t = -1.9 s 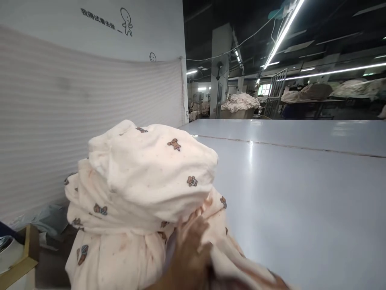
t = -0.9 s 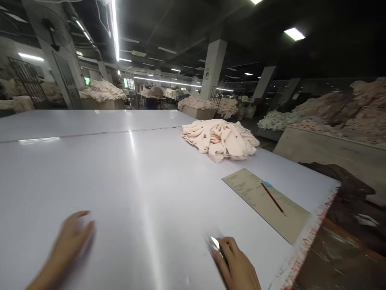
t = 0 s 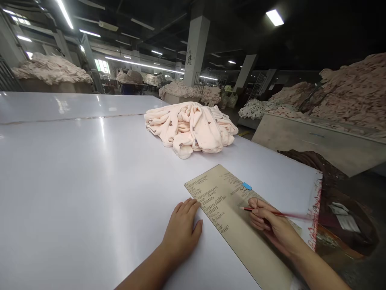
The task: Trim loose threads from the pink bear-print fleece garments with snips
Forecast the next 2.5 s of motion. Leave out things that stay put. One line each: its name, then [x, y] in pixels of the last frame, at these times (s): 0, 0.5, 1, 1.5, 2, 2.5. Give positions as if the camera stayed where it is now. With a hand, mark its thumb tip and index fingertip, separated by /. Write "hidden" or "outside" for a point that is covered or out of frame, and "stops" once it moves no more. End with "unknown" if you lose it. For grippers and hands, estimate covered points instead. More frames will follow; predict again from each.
red and black pencil: [280, 213] [267, 217] [267, 210] [269, 213] [267, 205] outside
left hand: [198, 220]/[201, 203] [200, 215]/[203, 200] [200, 215]/[204, 201] [200, 215]/[204, 200] [211, 245]/[210, 222] unknown
right hand: [247, 200]/[246, 212] [230, 203]/[239, 220] [227, 204]/[239, 220] [229, 203]/[239, 220] [258, 216]/[258, 215] outside

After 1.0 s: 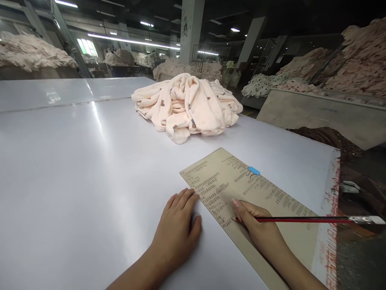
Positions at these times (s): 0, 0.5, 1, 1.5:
red and black pencil: [308, 219] [309, 222] [302, 207] hidden
left hand: [195, 216]/[201, 196] [195, 216]/[201, 196] [209, 277]/[209, 233] unknown
right hand: [233, 200]/[250, 221] [236, 199]/[250, 220] [283, 220]/[280, 216] unknown

